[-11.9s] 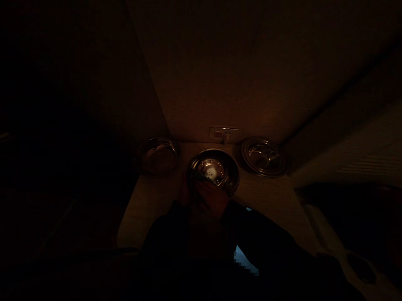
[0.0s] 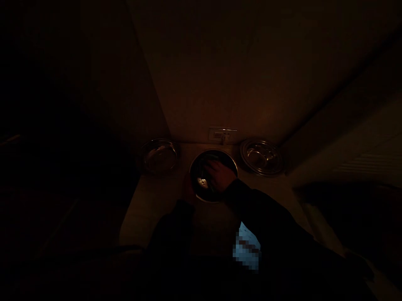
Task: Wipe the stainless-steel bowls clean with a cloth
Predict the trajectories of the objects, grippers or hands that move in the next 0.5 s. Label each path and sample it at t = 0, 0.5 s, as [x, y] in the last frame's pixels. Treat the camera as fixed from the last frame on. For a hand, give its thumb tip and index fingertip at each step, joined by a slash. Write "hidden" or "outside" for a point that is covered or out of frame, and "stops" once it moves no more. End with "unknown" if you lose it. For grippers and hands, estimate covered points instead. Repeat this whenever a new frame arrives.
dark cloth: [209, 171] [206, 179]
right hand: [210, 178]/[203, 166] [210, 187]/[203, 174]

